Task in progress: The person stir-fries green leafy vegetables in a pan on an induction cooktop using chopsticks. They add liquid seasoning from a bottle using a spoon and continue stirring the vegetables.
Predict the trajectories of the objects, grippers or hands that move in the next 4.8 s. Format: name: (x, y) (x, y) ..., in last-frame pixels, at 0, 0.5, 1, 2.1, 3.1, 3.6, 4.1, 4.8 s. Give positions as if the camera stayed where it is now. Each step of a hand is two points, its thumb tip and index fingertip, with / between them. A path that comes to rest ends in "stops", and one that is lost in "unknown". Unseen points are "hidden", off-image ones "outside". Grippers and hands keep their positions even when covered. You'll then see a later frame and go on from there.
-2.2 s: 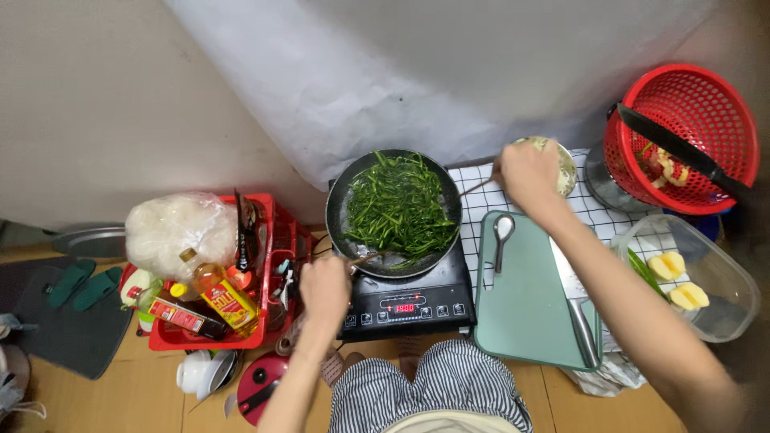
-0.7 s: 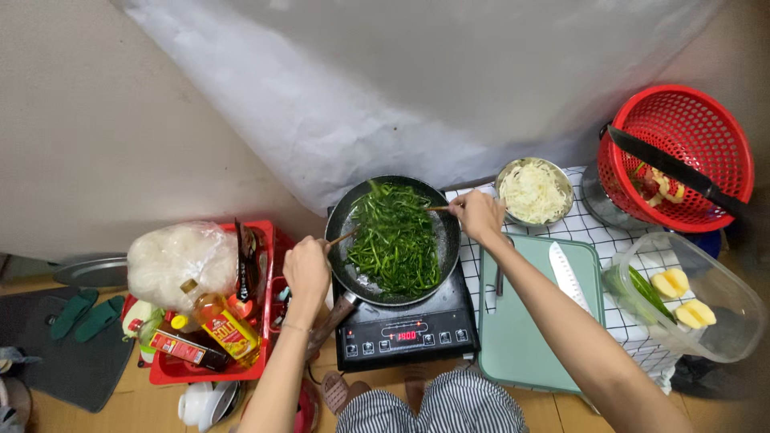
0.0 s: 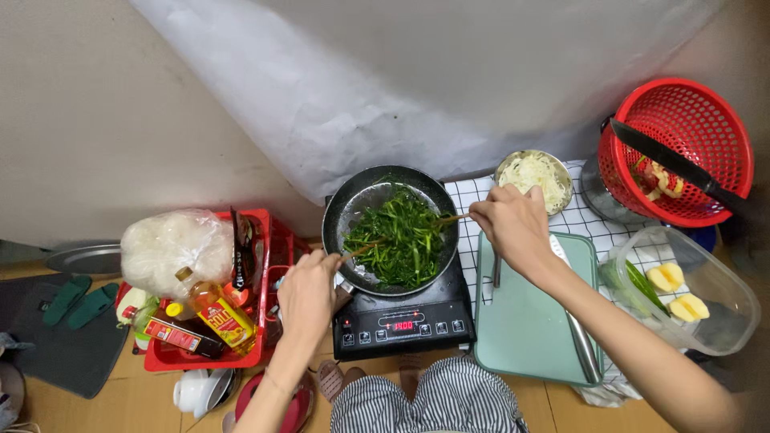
wooden chopstick: (355, 253) (362, 290) (339, 258) (343, 275) (320, 261) (340, 254) (319, 234) (317, 255)
wooden chopstick: (455, 218) (458, 250) (451, 214) (455, 232) (466, 210) (440, 218) (444, 193) (478, 217)
green leafy vegetables: (396, 241) (402, 250) (400, 244) (398, 246) (396, 249) (392, 239) (384, 225) (391, 246)
left hand: (334, 266)/(336, 259) (331, 303)/(339, 299) (324, 264)/(323, 263) (317, 294)/(319, 287) (294, 260)/(289, 265) (318, 263)/(319, 261) (295, 249)/(296, 243) (291, 267)/(296, 262)
right hand: (470, 215)/(472, 212) (477, 246)/(470, 244) (466, 210)/(468, 206) (468, 231)/(471, 225) (484, 196)/(487, 200) (453, 217)/(454, 216) (463, 195)/(463, 192) (500, 206)/(497, 205)

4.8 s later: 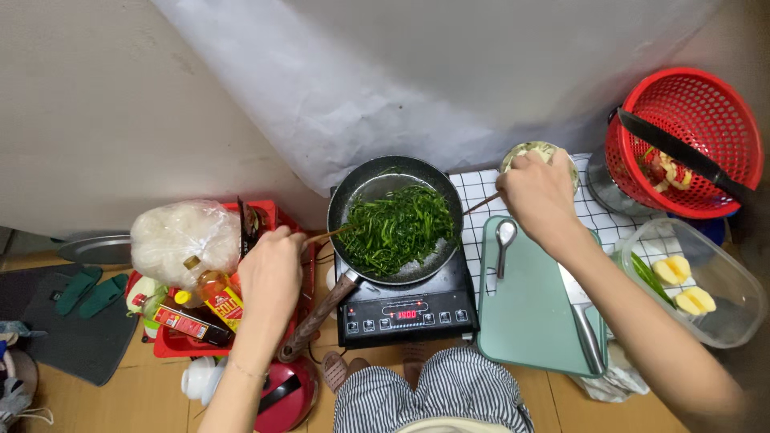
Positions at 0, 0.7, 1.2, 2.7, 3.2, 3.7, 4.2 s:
wooden chopstick: (322, 236) (325, 226) (328, 239) (340, 206) (341, 231) (315, 245) hidden
wooden chopstick: (482, 202) (446, 188) (465, 194) (460, 171) (438, 204) (467, 224) hidden
green leafy vegetables: (396, 229) (395, 226) (397, 226) (400, 209) (399, 219) (396, 219) (403, 221)
left hand: (298, 247)/(302, 242) (304, 237)/(306, 236) (297, 240)/(304, 238) (315, 220)/(316, 218) (312, 242)/(317, 233) (287, 258)/(297, 253) (352, 189)/(352, 189)
right hand: (505, 191)/(502, 191) (459, 181)/(460, 176) (479, 190)/(480, 188) (476, 174)/(478, 169) (460, 203)/(459, 196) (482, 220)/(485, 215) (444, 157)/(441, 158)

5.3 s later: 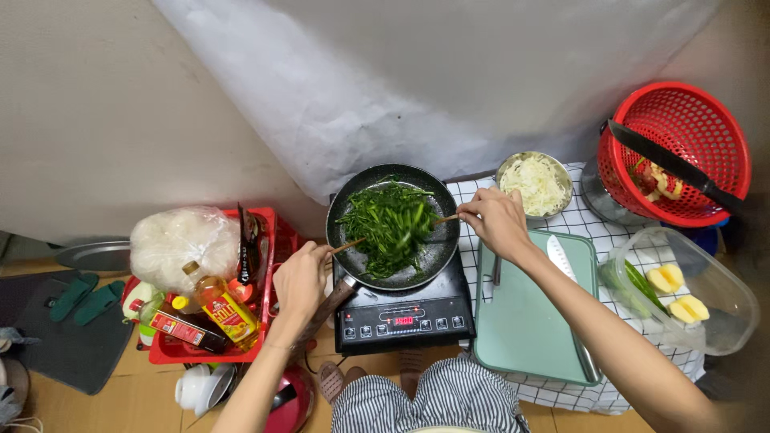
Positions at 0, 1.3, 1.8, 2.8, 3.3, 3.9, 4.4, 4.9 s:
wooden chopstick: (344, 247) (345, 235) (348, 232) (338, 233) (357, 239) (315, 253) (319, 257) (347, 249)
wooden chopstick: (449, 218) (438, 211) (443, 213) (449, 206) (442, 214) (478, 213) (472, 221) (436, 219)
left hand: (325, 256)/(329, 250) (324, 232)/(325, 234) (330, 238)/(330, 235) (312, 237)/(315, 234) (325, 249)/(342, 242) (280, 266)/(285, 265) (291, 261)/(294, 265) (326, 259)/(330, 258)
right hand: (461, 216)/(460, 213) (452, 208)/(454, 206) (460, 214)/(460, 212) (469, 203)/(472, 198) (465, 212)/(460, 207) (499, 205)/(496, 206) (490, 215)/(488, 213) (452, 220)/(451, 218)

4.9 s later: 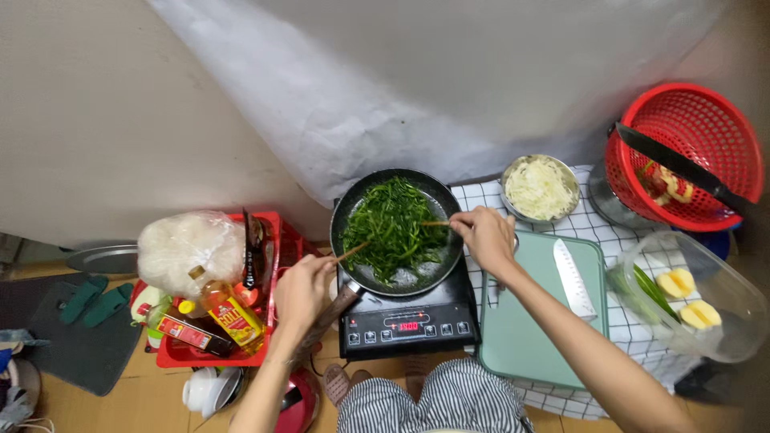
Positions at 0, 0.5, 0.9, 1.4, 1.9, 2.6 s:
wooden chopstick: (349, 254) (330, 226) (309, 253) (349, 211) (358, 228) (335, 247)
wooden chopstick: (438, 224) (454, 190) (482, 215) (443, 186) (434, 212) (466, 221)
left hand: (328, 263)/(332, 262) (305, 244)/(308, 237) (284, 259)/(288, 260) (329, 210)/(331, 216) (343, 234)/(343, 232) (320, 251)/(320, 249)
right hand: (454, 225)/(453, 223) (474, 194)/(475, 191) (502, 212)/(499, 209) (460, 176)/(458, 180) (448, 209)/(448, 208) (481, 219)/(481, 216)

